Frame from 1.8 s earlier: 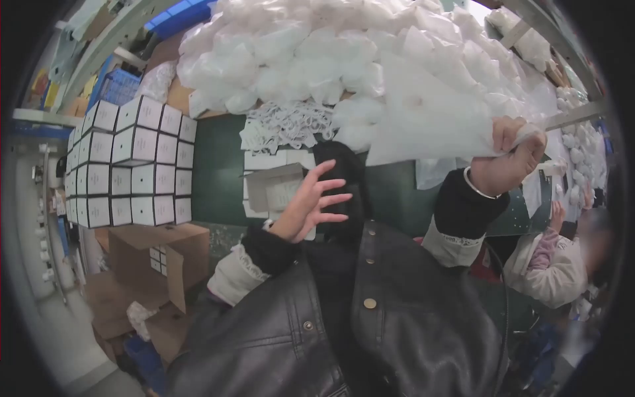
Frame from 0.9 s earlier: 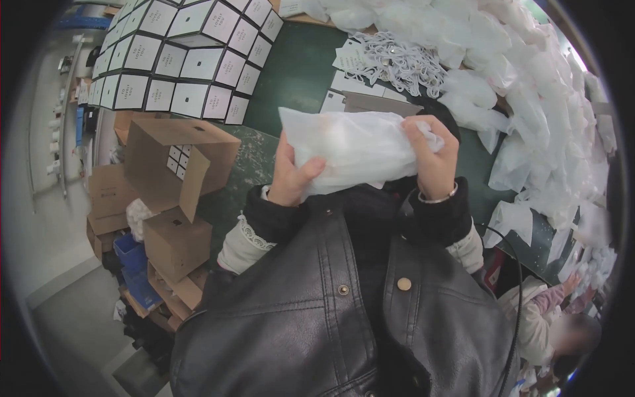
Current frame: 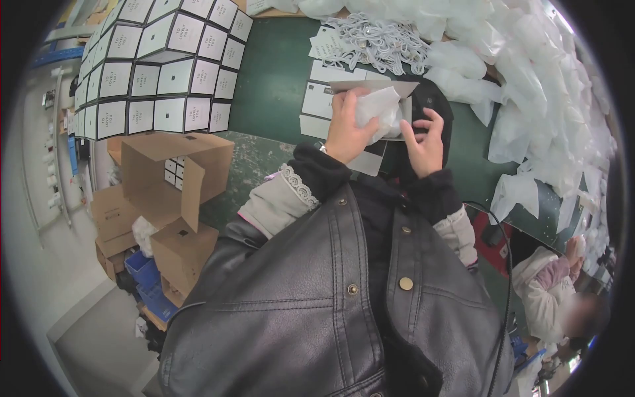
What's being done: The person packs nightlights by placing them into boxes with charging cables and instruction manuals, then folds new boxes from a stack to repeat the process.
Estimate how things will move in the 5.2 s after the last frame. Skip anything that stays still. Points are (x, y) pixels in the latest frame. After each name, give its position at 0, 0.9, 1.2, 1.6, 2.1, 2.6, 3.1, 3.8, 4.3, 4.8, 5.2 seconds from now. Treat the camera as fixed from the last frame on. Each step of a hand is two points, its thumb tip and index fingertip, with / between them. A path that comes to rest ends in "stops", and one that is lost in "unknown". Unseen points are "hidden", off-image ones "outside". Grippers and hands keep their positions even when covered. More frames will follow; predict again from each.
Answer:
nightlight in white foam bag: (379, 112) (365, 111) (365, 111) hidden hidden hidden hidden hidden hidden hidden hidden
white black-edged nightlight box: (373, 111) (373, 111) (358, 108) (364, 123) (364, 116) (358, 112) (370, 116) (164, 69) stops
white black-edged nightlight box: (319, 104) (319, 104) (319, 104) (319, 104) (319, 104) (319, 104) (319, 104) (319, 104) (319, 104) (352, 106) (350, 97)
left hand: (377, 120)/(367, 94) (331, 114)/(317, 109) (343, 100)/(336, 79) (357, 139)/(365, 107) (357, 137)/(374, 108) (343, 133)/(372, 113) (370, 138)/(386, 95) (151, 104)/(162, 62) (243, 65)/(245, 42) (337, 124)/(312, 80) (339, 127)/(307, 75)
right hand: (405, 123)/(421, 117) (421, 120)/(417, 113) (387, 118)/(408, 87) (416, 136)/(391, 122) (389, 133)/(370, 119) (389, 136)/(369, 120) (384, 141)/(394, 118) (414, 128)/(411, 124) (437, 136)/(433, 131) (367, 135)/(400, 114) (355, 132)/(406, 91)

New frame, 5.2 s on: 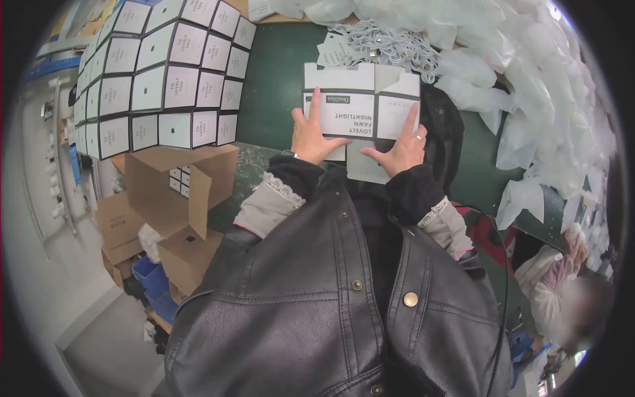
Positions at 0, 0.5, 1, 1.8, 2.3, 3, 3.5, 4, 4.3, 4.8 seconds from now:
white black-edged nightlight box: (361, 116) (393, 113) (406, 105) (367, 165) (385, 181) (378, 187) (350, 133) (374, 145) (387, 150) (386, 149)
left hand: (349, 143)/(315, 91) (346, 168)/(341, 94) (356, 181)/(327, 42) (351, 189)/(344, 117) (347, 251)/(368, 144) (358, 230)/(349, 176) (354, 202)/(310, 87) (367, 197)/(346, 102) (376, 178)/(404, 171) (347, 197)/(360, 132)
right hand: (365, 149)/(417, 106) (412, 152)/(429, 103) (407, 171)/(415, 131) (393, 190)/(386, 132) (410, 196)/(413, 123) (430, 213)/(443, 172) (385, 149)/(411, 161) (384, 148)/(389, 154) (409, 140)/(411, 112) (472, 143)/(438, 97)

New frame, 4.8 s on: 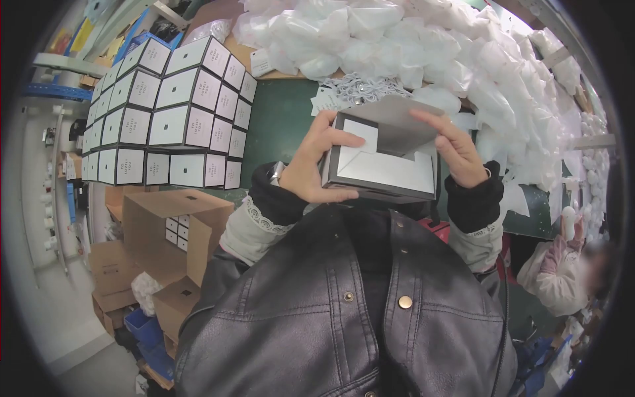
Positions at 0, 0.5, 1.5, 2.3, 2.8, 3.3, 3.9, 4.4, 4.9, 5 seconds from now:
white black-edged nightlight box: (382, 156) (381, 152) (377, 120) (365, 154) stops
left hand: (359, 196)/(363, 144) (356, 191)/(363, 136) (364, 142)/(309, 83) (384, 205)/(399, 178) (307, 105)/(311, 106) (322, 102)/(334, 101) (313, 100)/(313, 92) (320, 102)/(312, 94) (329, 110)/(312, 96) (327, 109)/(314, 98)
right hand: (440, 135)/(412, 113) (405, 144)/(437, 92) (388, 164)/(422, 108) (370, 164)/(359, 163) (339, 156)/(343, 126) (370, 166)/(366, 158) (380, 172)/(375, 164) (389, 178)/(385, 170) stops

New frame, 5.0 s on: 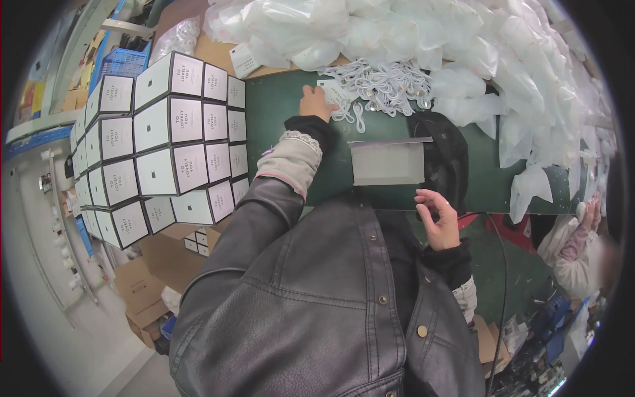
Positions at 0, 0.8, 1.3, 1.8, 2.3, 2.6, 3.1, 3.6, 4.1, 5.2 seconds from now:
white instruction manual: hidden hidden hidden (336, 95) (304, 84) (375, 129) (373, 157) (419, 151) (425, 184) (476, 140)
white instruction manual: hidden hidden hidden (336, 95) (303, 85) (375, 132) (356, 161) (303, 102) (326, 101) (326, 101)
white instruction manual: hidden hidden hidden (336, 95) (304, 81) (377, 116) (382, 144) (424, 146) (425, 178) (305, 108)
coiled white charging cable: hidden hidden hidden hidden hidden (327, 159) (298, 196) (287, 142) hidden (297, 185)
left hand: (337, 107)/(319, 96) (331, 104)/(315, 90) (325, 92)/(311, 84) (325, 85)/(320, 87) (291, 71)/(292, 74) (343, 111)/(327, 98) (316, 142)/(335, 147) (293, 102)/(294, 106) (391, 174)/(386, 148) (296, 138)/(297, 146)
right hand: (421, 205)/(418, 193) (420, 210)/(417, 198) (423, 214)/(420, 200) (421, 215)/(418, 202) (430, 205)/(425, 193) (386, 170)/(411, 118) (370, 171)/(382, 142) (416, 165)/(420, 155) (458, 192)/(447, 188) (489, 176)/(488, 165)

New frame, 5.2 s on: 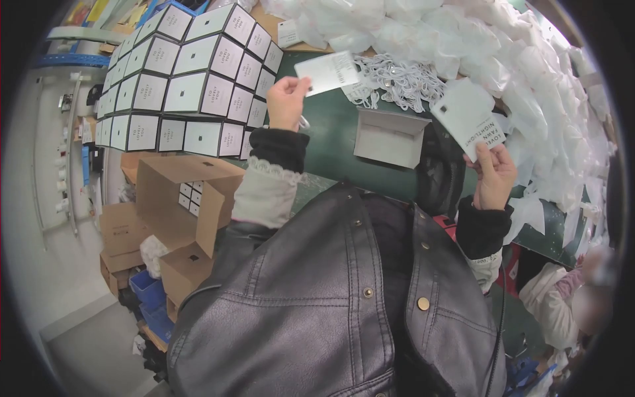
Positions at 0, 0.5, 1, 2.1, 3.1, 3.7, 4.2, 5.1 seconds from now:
white instruction manual: (468, 119) (453, 127) (418, 144) (394, 138) (394, 138) (394, 138) hidden hidden
white instruction manual: (326, 72) (344, 75) stops
coiled white charging cable: (303, 123) (336, 115) hidden (366, 155) hidden hidden hidden hidden
nightlight in white foam bag: (526, 215) (526, 215) (526, 215) (526, 215) (526, 207) (523, 199) (423, 137) (402, 135)
left hand: (312, 83)/(311, 90) (376, 61)/(380, 88) (392, 136)/(398, 145) (364, 149)/(365, 121) (404, 135)/(405, 132) (452, 145)/(451, 144) (411, 154)/(402, 118) (388, 140)/(387, 119)
right hand: (476, 141)/(477, 137) (450, 145)/(455, 169) (427, 152)/(432, 153) (460, 141)/(460, 134) (505, 199)/(509, 223) (549, 219)/(548, 217) (456, 128)/(450, 122) (428, 154)/(436, 154)

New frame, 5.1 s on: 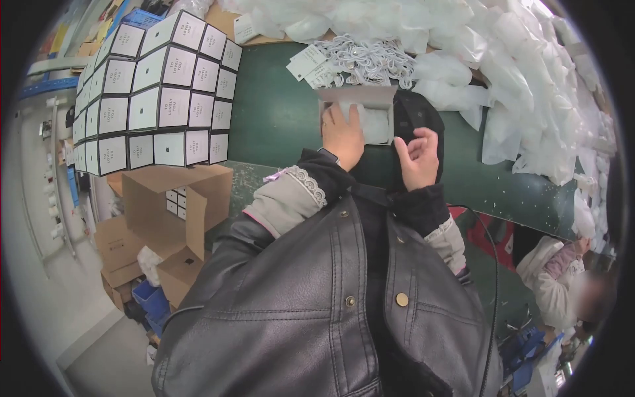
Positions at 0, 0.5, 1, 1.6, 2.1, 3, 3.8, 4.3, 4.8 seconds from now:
white black-edged nightlight box: (357, 116) (357, 116) (349, 128) (346, 123) (343, 124) (238, 146) (156, 151) (174, 94) (174, 94)
nightlight in white foam bag: (365, 122) (352, 135) (352, 135) hidden hidden hidden hidden hidden hidden
left hand: (355, 127)/(352, 105) (358, 139)/(339, 105) (331, 122)/(325, 105) (334, 145)/(348, 115) (324, 139)/(349, 115) (261, 155)/(225, 148) (161, 169)/(155, 166) (185, 106)/(158, 96) (235, 104)/(231, 97)
right hand: (398, 140)/(408, 138) (393, 130)/(399, 116) (371, 129)/(379, 106) (363, 144)/(349, 127) (373, 148)/(342, 129) (258, 192)/(236, 159) (367, 154)/(366, 145) (368, 176)/(368, 164) (361, 212)/(362, 210)

